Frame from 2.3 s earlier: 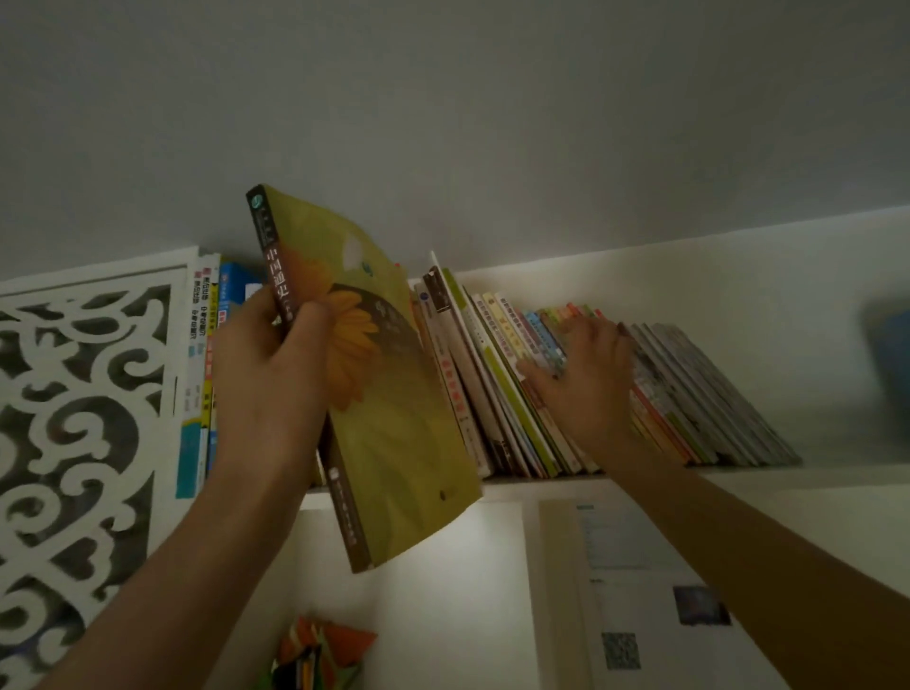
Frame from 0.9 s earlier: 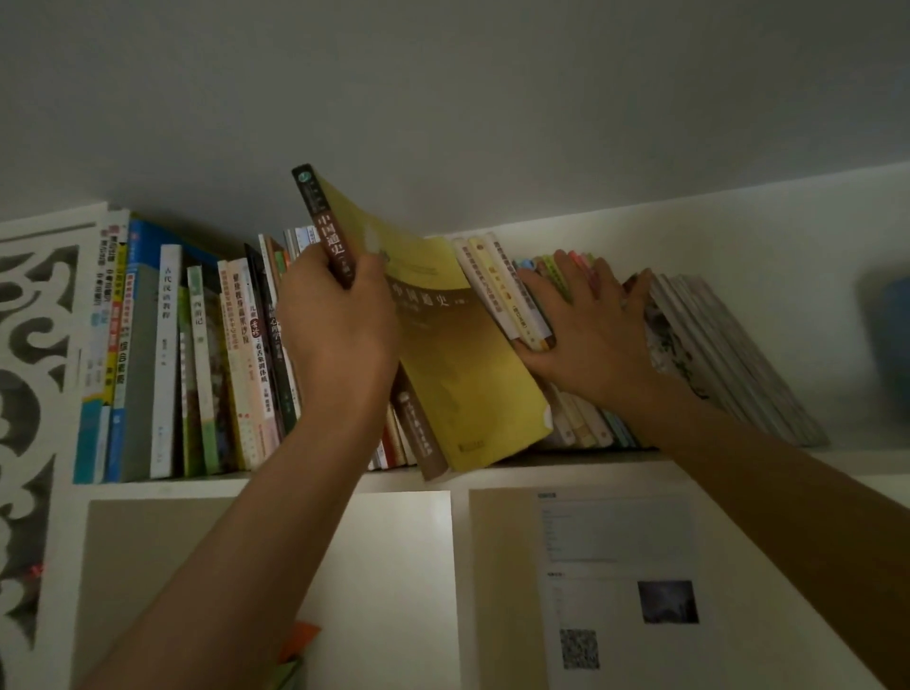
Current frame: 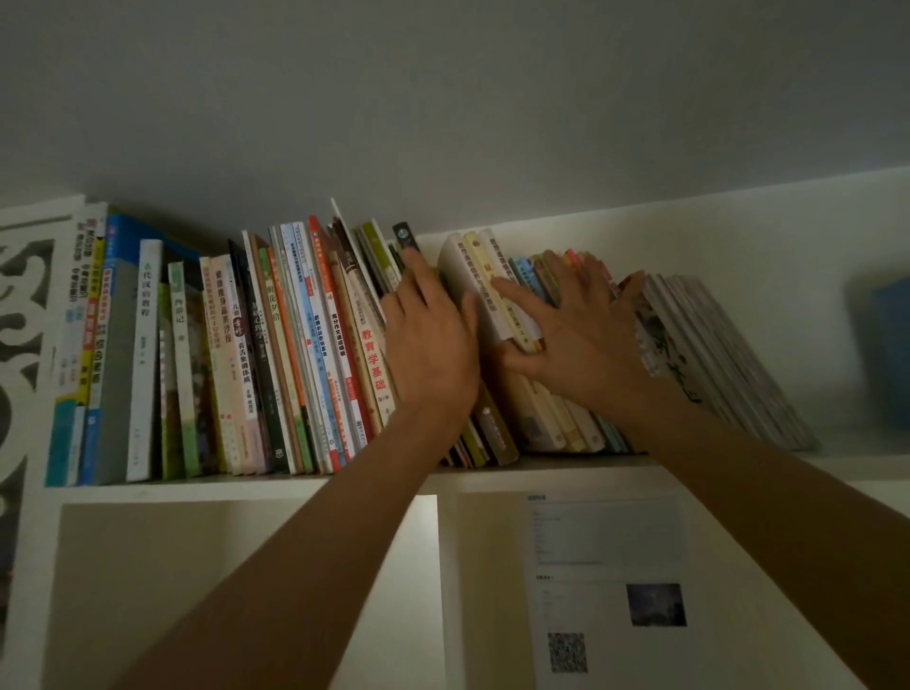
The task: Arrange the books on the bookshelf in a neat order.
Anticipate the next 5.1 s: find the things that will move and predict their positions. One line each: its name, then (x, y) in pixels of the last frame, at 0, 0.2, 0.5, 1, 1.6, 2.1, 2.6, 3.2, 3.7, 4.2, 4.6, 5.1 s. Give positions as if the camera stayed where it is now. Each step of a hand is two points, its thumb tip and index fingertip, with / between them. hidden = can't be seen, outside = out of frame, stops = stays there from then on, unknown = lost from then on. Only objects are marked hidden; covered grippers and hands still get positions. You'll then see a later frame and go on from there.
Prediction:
yellow-green book with dark brown spine: (458, 346) (453, 349) (456, 356) (397, 292) stops
pale yellow book with orange title: (357, 349) (357, 349) (357, 349) (357, 349) (357, 349) (357, 349) (357, 349) (357, 349) (323, 358) (328, 350) (302, 337) (302, 332)
bunch of thin colorful books: (604, 353) (594, 354) (586, 355) (583, 358) (591, 359) stops
left hand: (473, 283)/(406, 238) (493, 355)/(415, 250) (489, 353)/(428, 259) (485, 377)/(436, 275) (365, 288)/(369, 289) (371, 279)/(346, 253) (400, 279)/(383, 276) (366, 252)/(351, 236) (350, 245)/(342, 237) (362, 292)/(318, 275) (328, 263)/(311, 253) (344, 327)/(320, 251)
right hand: (496, 341)/(497, 265) (484, 350)/(491, 272) (491, 349)/(492, 272) (474, 353)/(481, 291) (388, 373)/(387, 338) (397, 354)/(419, 298) (386, 351)/(422, 324) (413, 329)/(446, 312) (411, 330)/(450, 309) (400, 335)/(438, 303) (401, 335)/(435, 305) (473, 348)/(551, 284)

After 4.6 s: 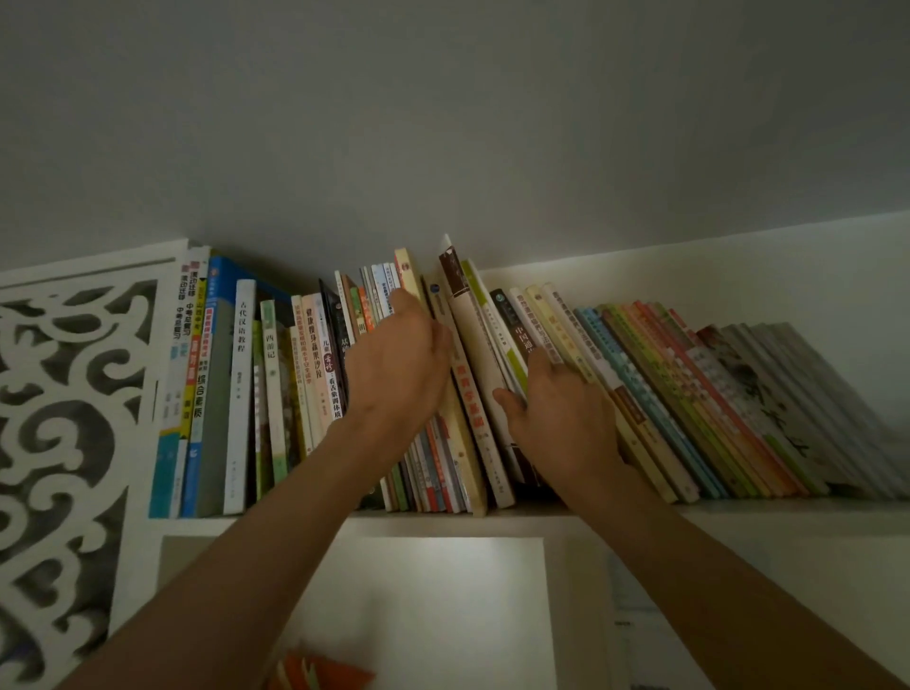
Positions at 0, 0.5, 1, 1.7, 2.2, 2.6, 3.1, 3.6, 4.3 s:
pale yellow book with orange title: (442, 384) (451, 380) (538, 367) (707, 333) (612, 374) (622, 392) (601, 391) (567, 380) (567, 380)
bunch of thin colorful books: (694, 398) (694, 398) (687, 397) (715, 384) (716, 385) (708, 386) (690, 400) stops
bunch of gray magazines: (803, 410) (803, 410) (803, 410) (803, 410) (803, 410) (803, 410) (803, 410) (798, 395) (773, 396)
left hand: (434, 306)/(412, 295) (455, 369)/(431, 296) (492, 352)/(463, 266) (590, 302)/(605, 237) (591, 339)/(546, 301) (626, 347)/(563, 298) (659, 432)/(552, 309) (654, 486)/(552, 357) (553, 469)/(479, 356)
right hand: (495, 374)/(525, 344) (567, 387)/(641, 323) (591, 381)/(665, 298) (635, 356)/(707, 283) (640, 355)/(721, 279) (628, 363)/(712, 285) (718, 329)/(725, 292) (787, 438)/(817, 395) (718, 407)/(801, 415)

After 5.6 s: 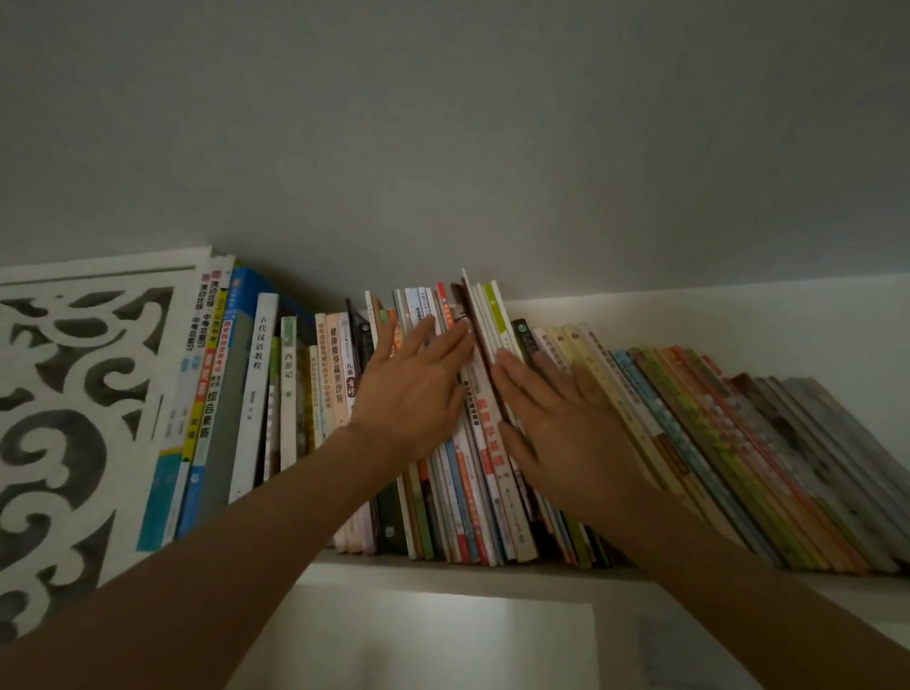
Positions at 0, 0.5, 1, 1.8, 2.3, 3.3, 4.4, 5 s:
yellow-green book with dark brown spine: (537, 363) (537, 363) (537, 363) (537, 363) (537, 363) (537, 363) (629, 429) (630, 436)
white textbook with red spine title: (491, 434) (491, 434) (495, 428) (489, 419) (487, 419) (485, 409) (570, 353) (578, 387)
bunch of thin colorful books: (732, 455) (732, 455) (732, 455) (732, 455) (732, 455) (732, 455) (769, 445) (781, 449)
left hand: (473, 365)/(478, 312) (483, 331)/(458, 281) (462, 285)/(455, 290) (500, 373)/(481, 366) (502, 408)/(464, 353) (484, 393)/(477, 331) (545, 340)/(518, 270) (587, 381)/(537, 332)
right hand: (500, 417)/(502, 377) (503, 403)/(495, 361) (507, 402)/(495, 364) (578, 458)/(607, 377) (572, 437)/(611, 366) (576, 441)/(632, 364) (604, 432)/(656, 331) (608, 416)/(656, 327)

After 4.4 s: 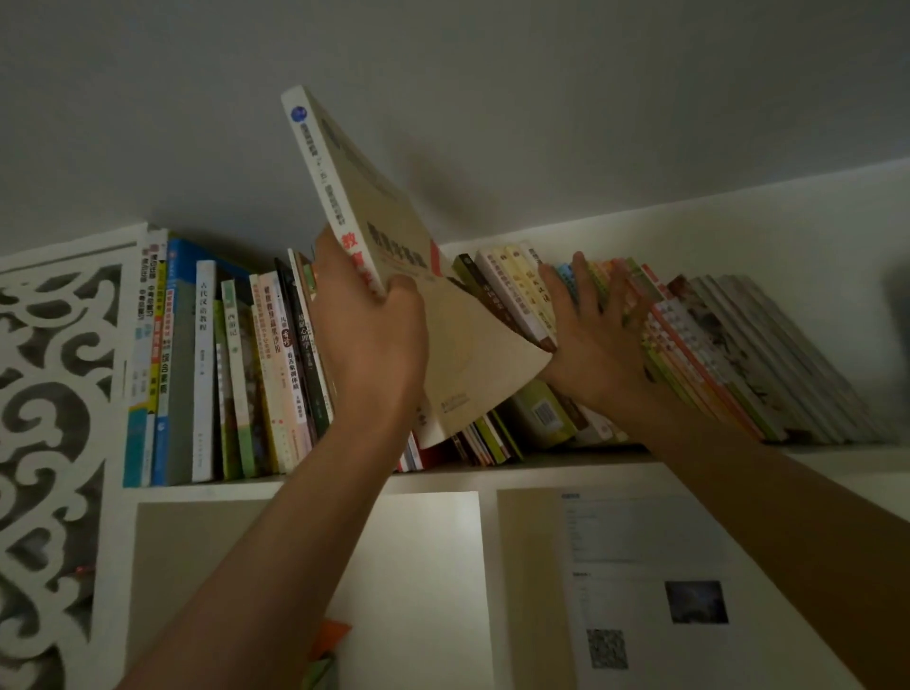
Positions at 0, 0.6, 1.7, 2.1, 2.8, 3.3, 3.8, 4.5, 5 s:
yellow-green book with dark brown spine: (515, 349) (518, 355) (493, 359) (493, 359) (493, 359) (491, 362) (494, 345) (457, 350) (451, 356)
white textbook with red spine title: (412, 285) (449, 315) (464, 360) (435, 359) (430, 357) stops
bunch of thin colorful books: (661, 353) (664, 354) (654, 363) (654, 363) (654, 363) (654, 363) (640, 357) (601, 361) (577, 362)
bunch of gray magazines: (778, 361) (778, 361) (778, 361) (778, 361) (778, 361) (752, 350) (730, 356) (669, 348) (631, 365)
left hand: (394, 276)/(364, 216) (459, 309)/(414, 270) (506, 420)/(409, 324) (414, 375)/(387, 305) (413, 415)/(387, 346) (548, 389)/(507, 334) (569, 375)/(481, 309) (570, 414)/(482, 308) (504, 406)/(452, 333)
right hand: (505, 354)/(549, 259) (498, 340)/(547, 255) (477, 416)/(517, 426) (435, 436)/(431, 409) (425, 429)/(426, 381) (673, 353)/(776, 315) (679, 350)/(727, 338) (628, 342)/(689, 334) (629, 353)/(637, 286)

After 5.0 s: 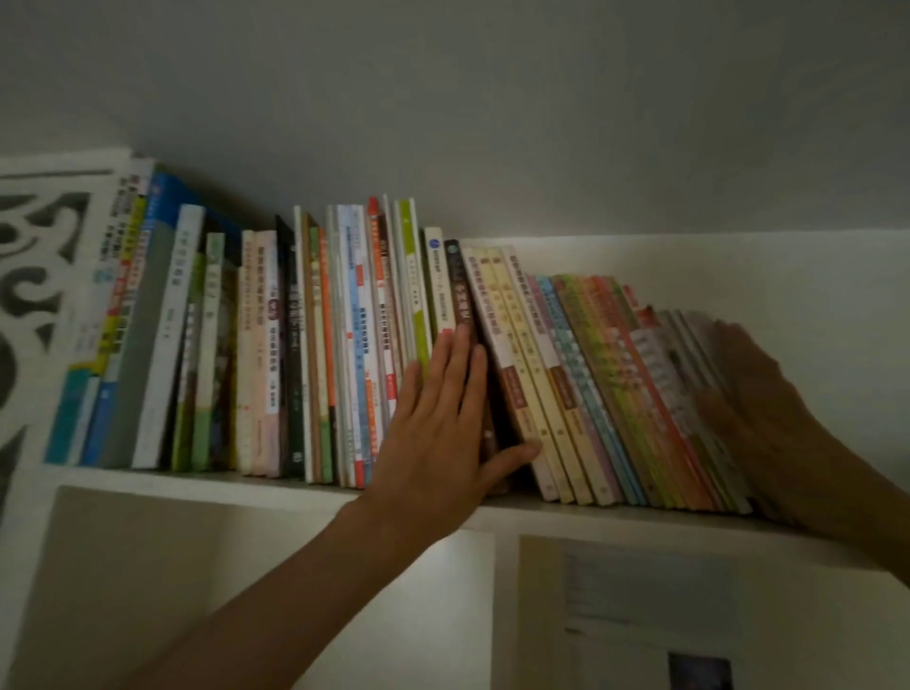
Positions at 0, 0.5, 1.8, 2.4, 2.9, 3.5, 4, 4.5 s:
bundle of blue and yellow children's books: hidden hidden (231, 376) (215, 374) (199, 365) (196, 348) (174, 344) (157, 345)
bunch of thin colorful books: (628, 391) (613, 369) stops
bunch of gray magazines: (708, 405) (738, 405) stops
left hand: (541, 431)/(483, 335) (442, 418)/(444, 347) (263, 278)/(279, 264) (231, 258)/(253, 244) (229, 266)/(232, 254) (214, 299)/(191, 280) (206, 316)/(188, 283) (194, 321)/(178, 291)
right hand: (705, 390)/(709, 314) (549, 360)/(563, 311) (319, 314)/(327, 291) (319, 311)/(327, 280) (268, 307)/(279, 266) (246, 372)/(260, 341) (238, 286)/(232, 230) (211, 259)/(176, 229)

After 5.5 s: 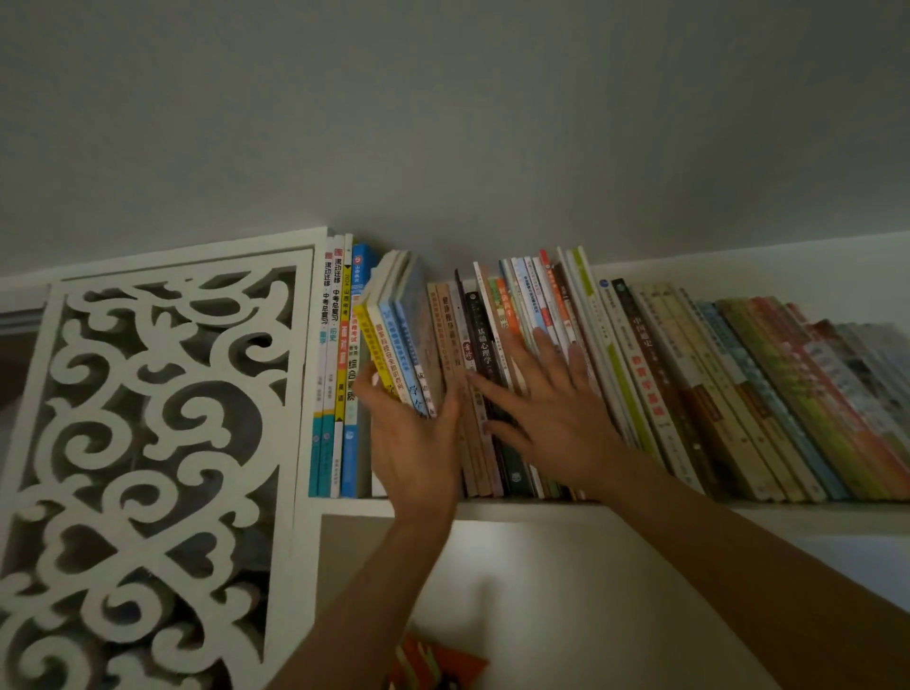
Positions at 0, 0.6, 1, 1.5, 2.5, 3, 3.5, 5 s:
bundle of blue and yellow children's books: (404, 363) (553, 292) (657, 351) (724, 338) (774, 358) (765, 396) (756, 398) (740, 390)
bunch of thin colorful books: (803, 398) (803, 398) (793, 394) (825, 384) (871, 386) (884, 398) (840, 397) (823, 396)
bunch of gray magazines: (874, 384) (874, 384) (874, 384) outside outside outside outside outside
left hand: (454, 375)/(383, 353) (571, 322)/(522, 256) (680, 360)/(610, 297) (748, 351)/(697, 288) (800, 349)/(739, 295) (856, 393)/(741, 326) (880, 468)/(747, 331) (850, 472)/(782, 350)
right hand: (487, 415)/(477, 362) (762, 387)/(811, 344) (756, 404)/(851, 312) (786, 388)/(882, 283) (827, 388)/outside outside (896, 353)/outside outside

